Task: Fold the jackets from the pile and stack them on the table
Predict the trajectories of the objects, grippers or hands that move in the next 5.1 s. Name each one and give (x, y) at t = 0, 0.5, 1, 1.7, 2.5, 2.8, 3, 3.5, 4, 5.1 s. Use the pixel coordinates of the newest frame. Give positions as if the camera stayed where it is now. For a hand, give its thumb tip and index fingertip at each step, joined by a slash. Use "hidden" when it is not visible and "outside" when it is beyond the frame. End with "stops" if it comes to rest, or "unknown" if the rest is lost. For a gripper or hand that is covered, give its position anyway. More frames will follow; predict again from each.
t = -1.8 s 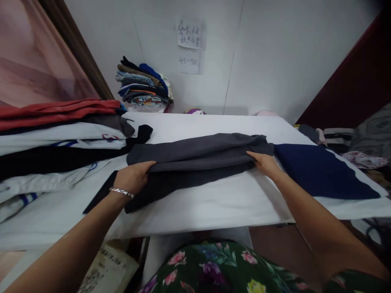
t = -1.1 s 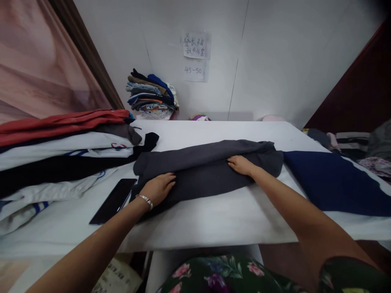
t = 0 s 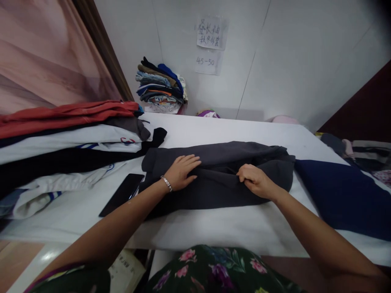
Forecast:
left hand: (195, 176)/(202, 163) (179, 189)/(176, 188) (176, 160)/(167, 166) (178, 165)/(170, 169) (174, 163)/(169, 166) (191, 171)/(189, 160) (191, 174)/(189, 162) (192, 175)/(190, 163) (195, 148)/(193, 146) (193, 149)/(188, 153)
right hand: (248, 179)/(243, 184) (262, 179)/(252, 167) (272, 156)/(270, 153) (266, 146)/(263, 146) (258, 152)/(255, 153) (234, 162)/(232, 153) (230, 167)/(230, 156) (266, 163)/(266, 155) (246, 141)/(244, 137) (244, 145)/(247, 147)

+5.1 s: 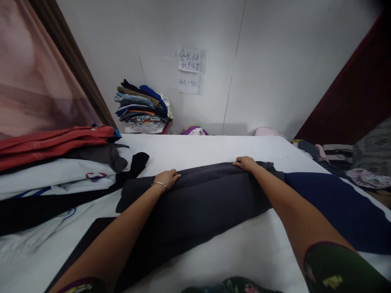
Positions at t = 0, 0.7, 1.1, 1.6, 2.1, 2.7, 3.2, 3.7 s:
dark gray jacket: (202, 203) (199, 204) (204, 203) (206, 204) (205, 204) (203, 207) (200, 209) (196, 210)
left hand: (180, 174)/(175, 178) (178, 173)/(174, 177) (199, 181)/(199, 181) (213, 194)/(213, 183) (212, 195)/(212, 198) (180, 191)/(173, 196) (166, 193)/(155, 202) (159, 190)/(148, 195)
right hand: (233, 163)/(236, 164) (237, 162)/(236, 161) (224, 187)/(224, 186) (231, 197)/(229, 199) (237, 190)/(234, 191) (238, 181)/(238, 181) (238, 179)/(244, 185) (243, 171)/(244, 174)

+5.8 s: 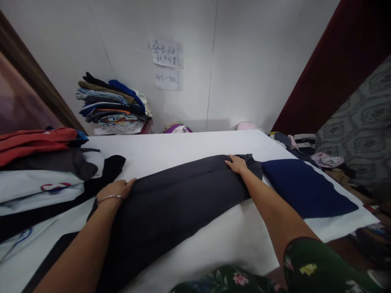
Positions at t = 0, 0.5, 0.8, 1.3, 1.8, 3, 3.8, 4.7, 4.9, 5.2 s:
dark gray jacket: (183, 199) (190, 205) (190, 205) (190, 205) (190, 205) (190, 205) (195, 213) (193, 207) (190, 212) (190, 208)
left hand: (137, 177)/(130, 188) (168, 185)/(163, 176) (170, 189)/(164, 178) (173, 190)/(165, 179) (169, 190)/(163, 181) (135, 203)/(126, 195) (91, 278)/(75, 273) (96, 256)/(91, 261) (90, 250)/(85, 255) (103, 230)/(100, 232)
right hand: (226, 160)/(229, 155) (226, 160)/(229, 155) (222, 160)/(223, 156) (215, 174)/(215, 166) (230, 170)/(227, 165) (202, 200)/(197, 193) (191, 243)/(180, 241) (159, 201)/(163, 198) (158, 200)/(161, 199) (161, 195)/(164, 194)

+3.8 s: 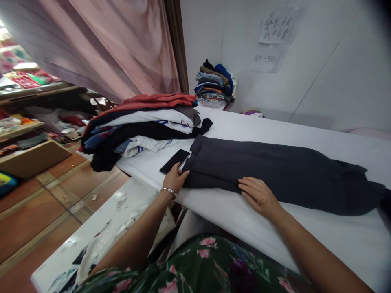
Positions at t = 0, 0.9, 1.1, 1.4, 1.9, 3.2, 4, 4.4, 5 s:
dark gray jacket: (263, 169) (259, 168) (257, 166) (256, 165) (257, 167) (257, 166) (256, 165) (259, 157) (259, 157)
left hand: (187, 171)/(182, 165) (191, 163)/(189, 163) (190, 158)/(188, 159) (194, 154)/(193, 154) (193, 156)/(192, 157) (192, 157)/(190, 155) (200, 148)/(201, 146) (206, 142)/(202, 140) (217, 140)/(215, 135)
right hand: (244, 193)/(237, 186) (227, 156)/(230, 157) (231, 151)/(232, 153) (236, 147)/(237, 149) (240, 144)/(240, 144) (226, 148)/(222, 147) (211, 173)/(209, 162) stops

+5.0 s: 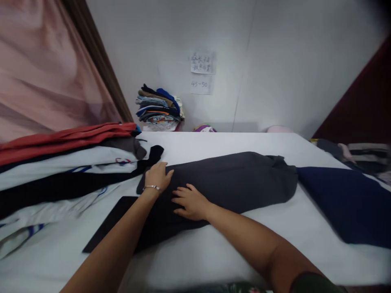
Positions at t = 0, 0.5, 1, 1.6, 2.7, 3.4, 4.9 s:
dark gray jacket: (214, 189) (214, 189) (214, 189) (205, 185) hidden (204, 187) (211, 185)
left hand: (172, 171)/(169, 165) (194, 170)/(192, 166) (187, 167)/(183, 166) (187, 167)/(183, 166) (186, 168)/(182, 167) (187, 167)/(183, 167) (225, 198)/(223, 187)
right hand: (174, 213)/(170, 202) (173, 211)/(171, 199) (207, 197)/(203, 189) (281, 163)/(279, 160) unknown

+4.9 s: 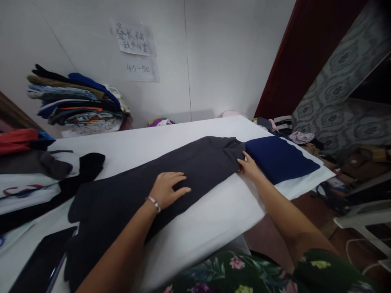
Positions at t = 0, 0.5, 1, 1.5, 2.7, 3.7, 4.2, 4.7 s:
dark gray jacket: (170, 181) (171, 179) (157, 190) (157, 190) (157, 190) (157, 190) (157, 190) (166, 193)
left hand: (188, 188)/(185, 179) (192, 189)/(195, 187) (197, 195)/(198, 183) (198, 197)/(198, 183) (199, 199)/(199, 183) (188, 198)/(184, 187) (111, 205)/(86, 204) unknown
right hand: (237, 158)/(242, 151) (235, 159)/(242, 151) (222, 167)/(222, 158) (213, 155)/(212, 149) (203, 141)/(206, 142) unknown

